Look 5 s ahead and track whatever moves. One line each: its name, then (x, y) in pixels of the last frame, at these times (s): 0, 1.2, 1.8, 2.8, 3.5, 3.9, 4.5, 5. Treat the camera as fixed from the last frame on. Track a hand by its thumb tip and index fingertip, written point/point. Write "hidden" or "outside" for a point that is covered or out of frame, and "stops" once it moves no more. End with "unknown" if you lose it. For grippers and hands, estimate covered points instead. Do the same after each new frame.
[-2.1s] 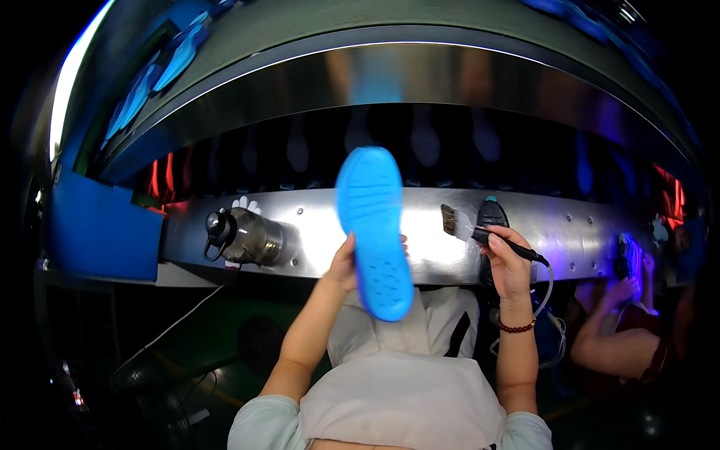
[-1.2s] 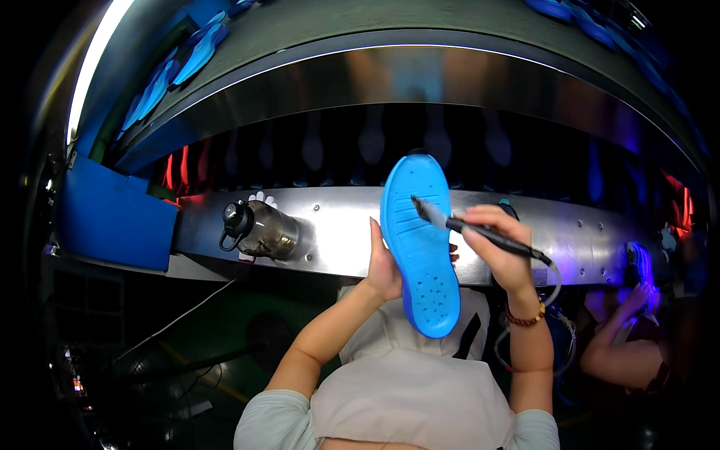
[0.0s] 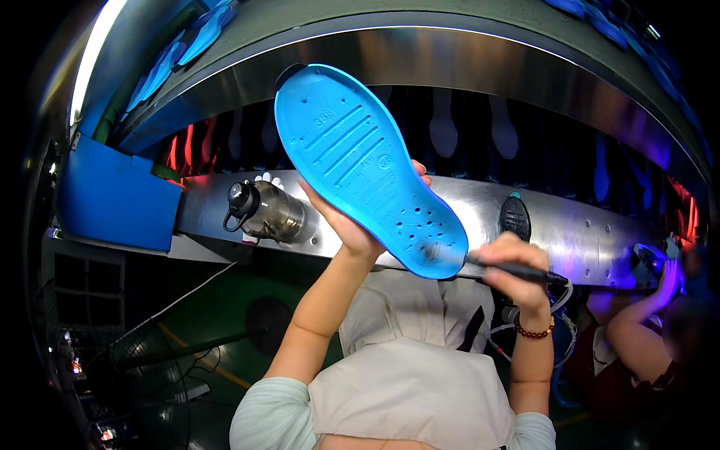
black-handled glue brush with tube: (491, 264) (469, 287) (488, 287) (473, 239) (457, 307) (477, 277) (443, 303) (442, 329)
blue shoe sole: (366, 174) (474, 214) (450, 251) (420, 229) (388, 214) (380, 194) (407, 152) (429, 152)
left hand: (295, 182)/(393, 143) (422, 216)/(449, 220) (413, 232)/(433, 242) (370, 189)/(431, 189) (327, 182)/(401, 166) (310, 161)/(387, 146) (345, 193)/(386, 170) (357, 174)/(404, 163)
right hand: (477, 282)/(475, 263) (463, 298)/(453, 286) (482, 296)/(471, 287) (462, 249)/(459, 234) (451, 302)/(445, 288) (473, 291)/(466, 275) (442, 304)/(436, 287) (437, 332)/(429, 320)

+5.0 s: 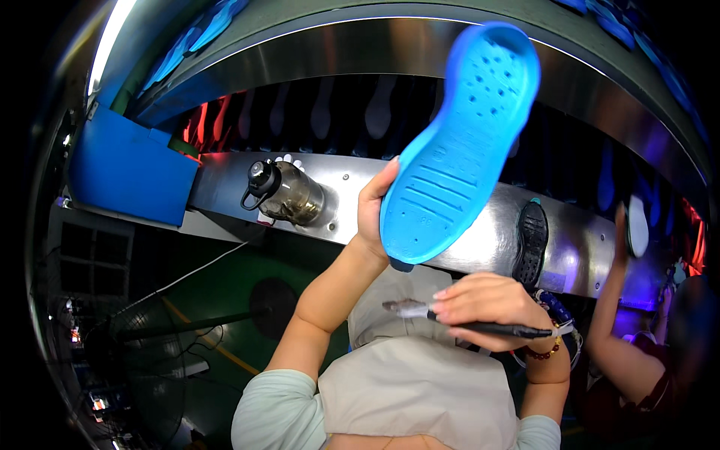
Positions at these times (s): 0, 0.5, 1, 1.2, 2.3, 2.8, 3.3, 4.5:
black-handled glue brush with tube: (464, 322) (489, 299) (527, 260) (535, 268) (553, 244) (557, 260) (555, 243) (485, 286)
blue shoe sole: (461, 148) (476, 251) (465, 236) (464, 226) outside stops
blue shoe sole: hidden hidden hidden hidden outside outside outside (438, 222)
left hand: (392, 163)/(438, 156) (456, 226)/(467, 239) (438, 213)/(447, 222) (435, 209)/(449, 216) (213, 38)/(244, 11) outside outside (393, 197)/(453, 201)
right hand: (458, 324)/(452, 312) (484, 303)/(474, 295) (519, 274)/(511, 262) (520, 276)/(514, 261) (557, 244)/(548, 235) (548, 263)/(554, 247) (551, 243)/(552, 231) (474, 283)/(472, 273)

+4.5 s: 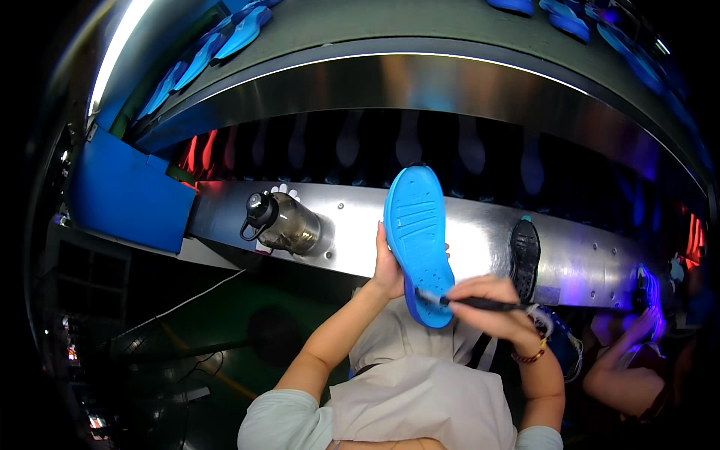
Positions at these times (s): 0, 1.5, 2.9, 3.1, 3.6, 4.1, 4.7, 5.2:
black-handled glue brush with tube: (467, 301) (488, 315) (504, 319) (509, 301) (511, 320) (464, 278) (492, 288) (486, 317)
blue shoe sole: (420, 245) (381, 205) (471, 278) (467, 270) (435, 253) (428, 242) (419, 233) (413, 213)
left hand: (377, 224)/(434, 224) (309, 212)/(402, 174) (441, 259)/(455, 271) (429, 250)/(448, 262) (370, 220)/(404, 226) (390, 214)/(445, 216) (366, 199)/(432, 190) (356, 179)/(426, 171)
right hand: (455, 300)/(454, 290) (480, 324)/(476, 307) (500, 325)/(491, 318) (504, 316)/(495, 307) (505, 326)/(501, 313) (457, 284)/(457, 274) (476, 300)/(474, 287) (486, 323)/(484, 309)

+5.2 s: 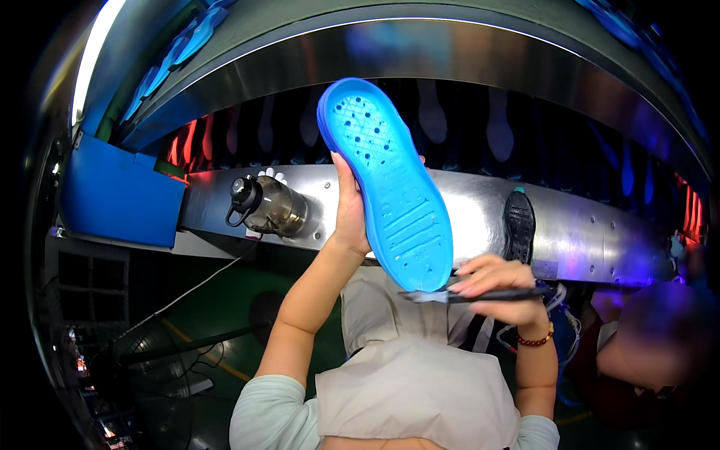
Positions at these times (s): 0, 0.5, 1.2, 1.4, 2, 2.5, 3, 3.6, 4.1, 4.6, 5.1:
black-handled glue brush with tube: (472, 296) (468, 286) (465, 318) (479, 290) (517, 288) (535, 257) (537, 214) (534, 247) (547, 242) (551, 244) (545, 222)
blue shoe sole: (389, 186) (424, 150) (464, 152) (490, 209) (467, 245) (455, 238) (463, 221) (361, 65) (226, 11) stops
blue shoe sole: hidden hidden hidden hidden hidden hidden hidden outside outside outside (377, 180)
left hand: (329, 153)/(405, 141) (371, 193)/(421, 172) (379, 165)/(429, 155) (439, 191)/(470, 201) (450, 216)/(457, 234) (424, 217)/(430, 228) (430, 204)/(456, 211) (262, 110)/(326, 87) outside outside (315, 184)/(398, 171)
right hand: (473, 301)/(470, 287) (468, 288)/(467, 269) (459, 321)/(454, 308) (478, 300)/(470, 289) (516, 293)/(503, 284) (531, 267)/(524, 255) (528, 213)/(524, 202) (543, 251)/(532, 236) (549, 245)/(545, 228) (550, 243)/(549, 231) (545, 224)/(542, 211)

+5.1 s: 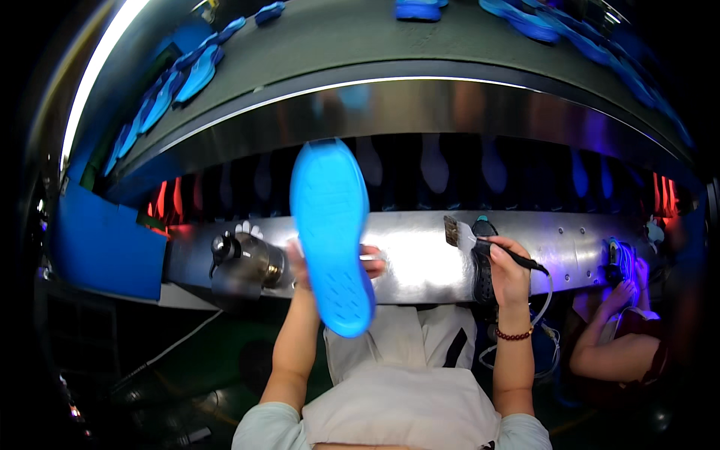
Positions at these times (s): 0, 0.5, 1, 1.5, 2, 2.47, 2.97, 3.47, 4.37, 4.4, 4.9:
black-handled glue brush with tube: (493, 249) (420, 251) (434, 255) (448, 280) (447, 315) (448, 290) (445, 303) (465, 334) (471, 335) (468, 339) (426, 349)
blue shoe sole: (332, 236) (406, 263) (404, 273) (377, 249) (338, 232) (343, 224) (431, 228) (428, 279) (386, 268) (376, 264) (365, 261)
left hand: (283, 240)/(353, 223) (363, 245)/(413, 238) (353, 243)/(416, 240) (323, 237)/(402, 223) (285, 233)/(363, 200) (290, 228)/(372, 196) (376, 259)/(413, 243) (402, 275)/(421, 279) (318, 234)/(362, 236) (315, 234)/(362, 231) (321, 236)/(384, 224)
right hand: (493, 250)/(489, 239) (410, 253)/(409, 240) (422, 272)/(417, 259) (435, 292)/(428, 276) (439, 320)/(432, 309) (449, 297)/(441, 283) (440, 321)/(431, 306) (457, 340)/(446, 333) (464, 335)/(457, 324) (460, 336)/(452, 324) (422, 343)/(417, 337)

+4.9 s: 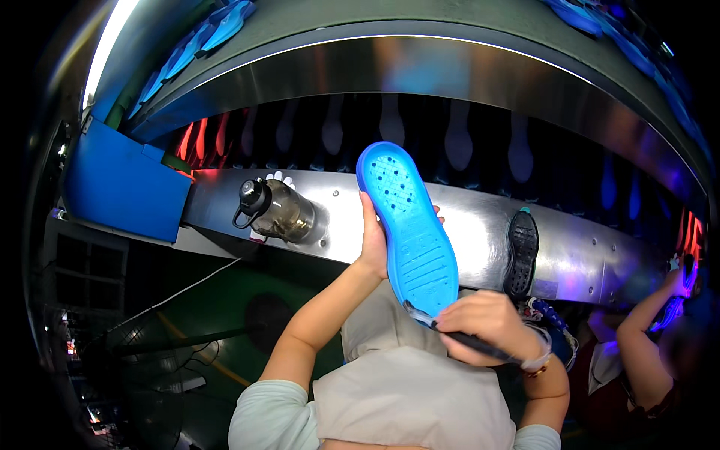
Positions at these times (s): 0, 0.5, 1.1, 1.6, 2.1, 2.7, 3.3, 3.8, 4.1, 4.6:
black-handled glue brush with tube: (459, 335) (477, 288) (473, 300) (483, 301) (487, 308) (516, 294) (483, 268) (534, 208) (495, 283) (525, 271)
blue shoe sole: (409, 229) (400, 213) (451, 172) (460, 160) (491, 236) (471, 263) (465, 234) (456, 227) (458, 214) (250, 3)
left hand: (362, 195)/(431, 194) (332, 184)/(413, 164) (395, 212)/(440, 193) (400, 193)/(444, 177) (454, 217)/(477, 226) (454, 248)/(457, 256) (434, 213)/(456, 222) (425, 215)/(450, 219) (419, 214)/(445, 211) (217, 43)/(261, 15)
right hand: (455, 329)/(452, 321) (467, 306)/(463, 292) (473, 309)/(471, 291) (479, 305)/(476, 290) (479, 317)/(470, 306) (512, 301)/(501, 293) (492, 270)/(481, 258) (524, 207)/(523, 193) (482, 282)/(480, 266) (533, 270)/(525, 259)

